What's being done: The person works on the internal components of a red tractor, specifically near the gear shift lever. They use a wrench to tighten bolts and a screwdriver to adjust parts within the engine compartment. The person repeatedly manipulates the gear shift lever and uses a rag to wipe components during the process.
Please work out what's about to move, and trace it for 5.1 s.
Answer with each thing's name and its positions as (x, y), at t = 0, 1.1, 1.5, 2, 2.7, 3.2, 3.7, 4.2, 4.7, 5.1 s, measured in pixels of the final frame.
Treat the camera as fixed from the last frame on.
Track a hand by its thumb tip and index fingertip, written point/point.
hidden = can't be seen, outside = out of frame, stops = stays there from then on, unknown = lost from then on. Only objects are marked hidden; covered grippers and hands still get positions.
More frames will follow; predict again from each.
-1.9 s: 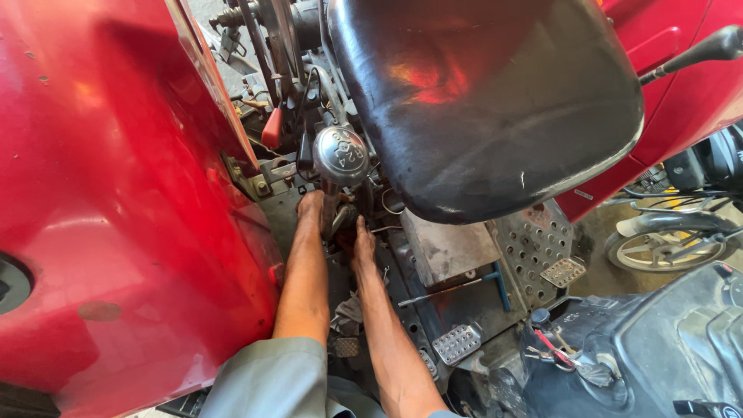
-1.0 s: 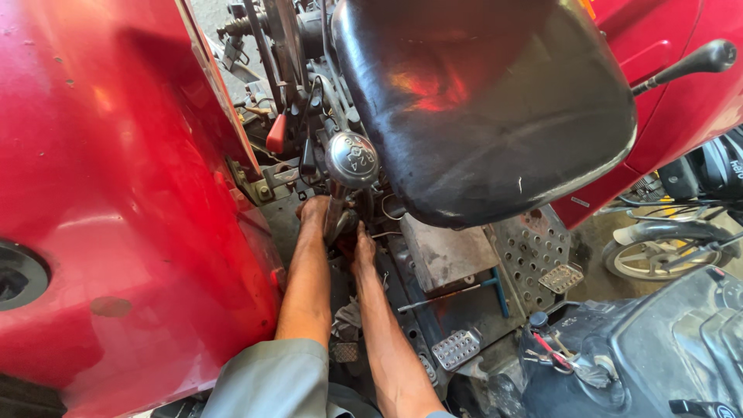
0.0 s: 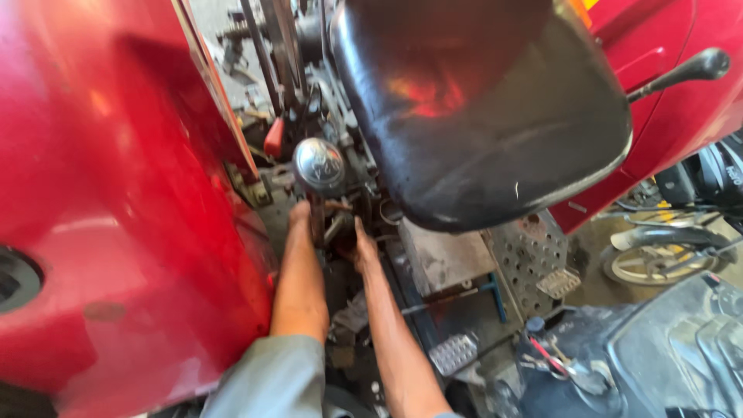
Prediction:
blue T-handle socket wrench: (462, 296) (462, 296) (462, 296) (462, 296) (462, 296) (462, 296) (462, 296) (462, 296) (462, 296) (462, 335)
grey rag: (351, 316) (351, 316) (351, 316) (351, 316) (351, 316) (351, 316) (351, 316) (351, 316) (371, 331) (359, 354)
gear shift lever with chrome knob: (318, 187) (327, 199) (328, 173) (326, 184) (321, 186) (317, 188) (315, 186) (307, 191) (313, 210) (313, 210)
left hand: (323, 198)/(313, 206) (326, 205)/(316, 215) (320, 226)/(324, 236) (321, 235)/(324, 236) (322, 233)/(318, 221) (320, 235)/(314, 219) (322, 231)/(311, 219) (334, 249)/(321, 239) (377, 327)/(372, 318) (378, 339)/(373, 327)
right hand: (358, 218)/(346, 224) (359, 218)/(344, 229) (359, 216)/(346, 226) (360, 219)/(347, 227) (359, 228)/(354, 221) (356, 224)/(355, 214) (358, 227)/(357, 219) (399, 291)/(401, 286) (413, 337)/(409, 329) (409, 333)/(408, 317)

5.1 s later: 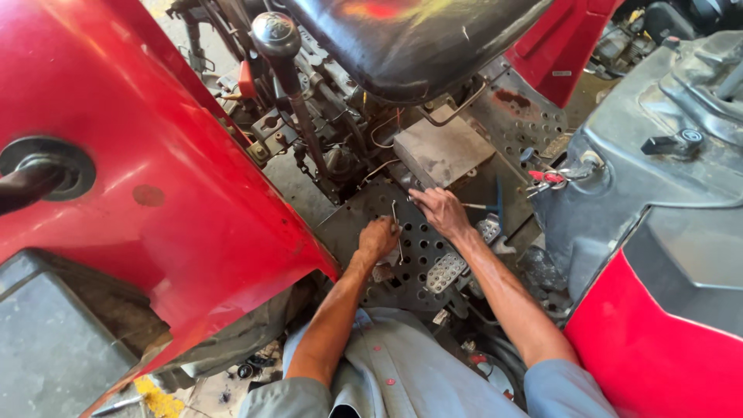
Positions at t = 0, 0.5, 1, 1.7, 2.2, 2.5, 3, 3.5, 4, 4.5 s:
blue T-handle socket wrench: (470, 206) (403, 205) (398, 214) (408, 216) stops
left hand: (399, 231)/(392, 226) (402, 183)/(403, 176) (392, 190)/(401, 195) (399, 196)/(405, 202) stops
right hand: (418, 205)/(413, 191) (372, 152)/(374, 130) (434, 255)/(419, 228) (436, 236)/(437, 228) (436, 234)/(436, 228) stops

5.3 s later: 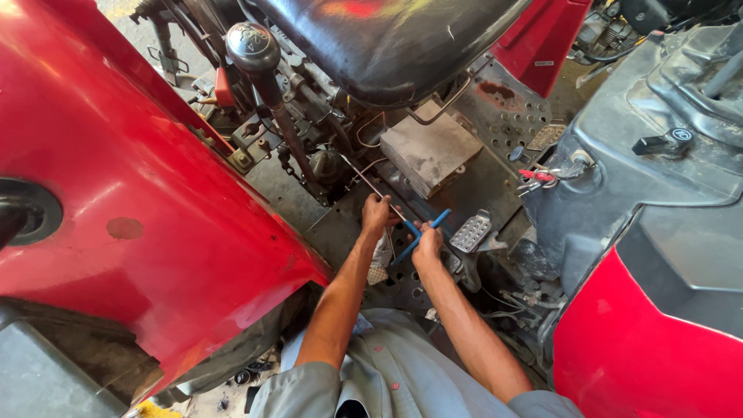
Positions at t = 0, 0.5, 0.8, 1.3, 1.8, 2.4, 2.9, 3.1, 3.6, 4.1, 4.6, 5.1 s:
blue T-handle socket wrench: (392, 208) (401, 204) (400, 199) (400, 191) (390, 200) (385, 219) (389, 218) (392, 221) (390, 206) stops
left hand: (387, 195)/(388, 196) (368, 168)/(362, 159) (342, 153)/(328, 144) (330, 150)/(327, 147) (340, 145)/(335, 141) (332, 158)/(324, 151) (331, 154)/(323, 161) (331, 154)/(322, 161) (331, 154)/(325, 162) (328, 150)/(325, 153) stops
right hand: (425, 223)/(429, 220) (434, 214)/(441, 204) (435, 205)/(440, 192) (440, 199)/(444, 188) (426, 209)/(432, 201) (394, 235)/(392, 221) (408, 240)/(403, 226) (411, 240)/(405, 227) (413, 232)/(409, 218) stops

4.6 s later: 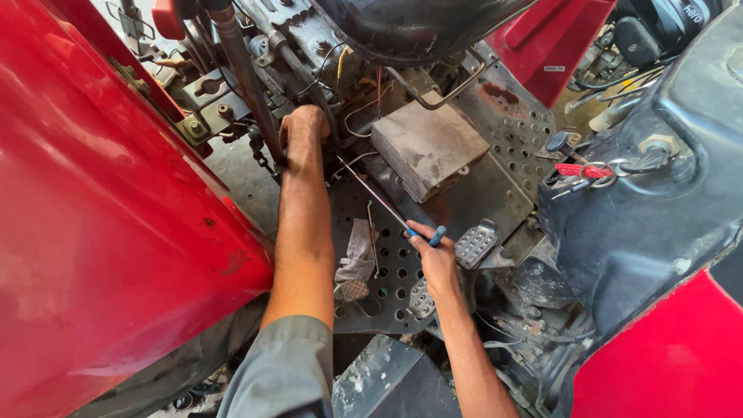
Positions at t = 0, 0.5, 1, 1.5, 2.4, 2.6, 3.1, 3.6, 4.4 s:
right hand: (414, 239)/(410, 224) (412, 238)/(409, 223) (414, 237)/(409, 222) (410, 233)/(416, 213) (424, 229)/(428, 227) (431, 227)/(443, 214) (421, 246)/(427, 219) (415, 236)/(430, 222) (424, 215)/(455, 210)

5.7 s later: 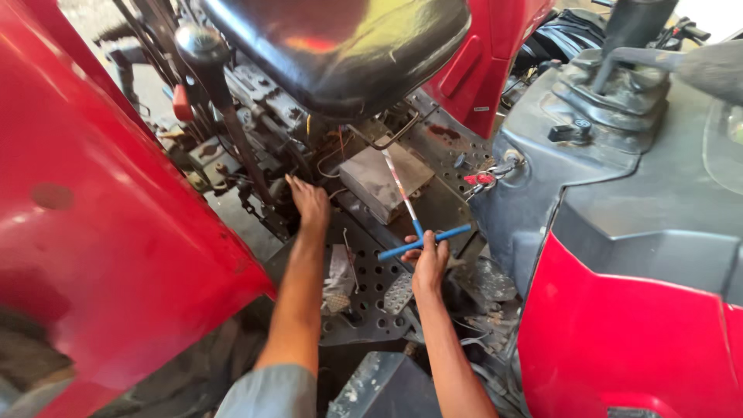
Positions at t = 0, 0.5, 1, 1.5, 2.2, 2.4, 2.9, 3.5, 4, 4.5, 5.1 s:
blue T-handle socket wrench: (409, 209) (440, 220) (429, 218) (424, 206) stops
silver ring spanner: (351, 260) (351, 260) (351, 260) (352, 233) (355, 201) (348, 203) (326, 202) (320, 202) (325, 211) (329, 204) (331, 210)
grey rag: (339, 273) (351, 258) (349, 258) (340, 245) (352, 239) (340, 240) stops
left hand: (321, 196)/(312, 190) (366, 262)/(356, 257) (345, 255)/(340, 252) (331, 245)/(327, 238) (346, 245)/(344, 240) (323, 207)/(319, 206) (304, 208)/(307, 207) stops
right hand: (430, 232)/(427, 232) (414, 227)/(424, 222) (396, 229)/(411, 220) (349, 236)/(356, 234) (357, 201)/(350, 197) (349, 202)/(343, 197) (328, 201)/(330, 202) (317, 203)/(320, 204) (330, 217)/(329, 212) (329, 212)/(329, 208) (331, 215)/(331, 214)

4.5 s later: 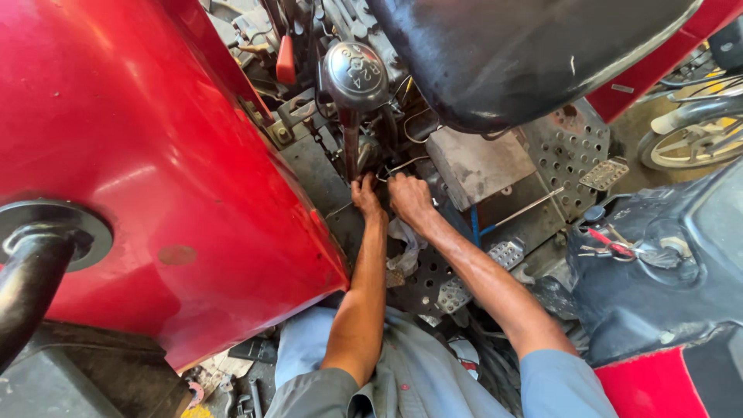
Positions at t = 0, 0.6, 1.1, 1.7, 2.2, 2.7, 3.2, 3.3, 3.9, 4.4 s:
silver ring spanner: (398, 187) (397, 187) (398, 183) (402, 183) (424, 194) (423, 179) (419, 176) (418, 174) (417, 178) (418, 181)
right hand: (395, 194)/(396, 188) (394, 191)/(395, 189) (391, 188)/(393, 189) (397, 186)/(397, 185) (423, 188)/(416, 179) (416, 171)/(406, 177) (410, 168)/(397, 173) (409, 166)/(397, 170) (416, 169)/(400, 169) (410, 173)/(399, 175)

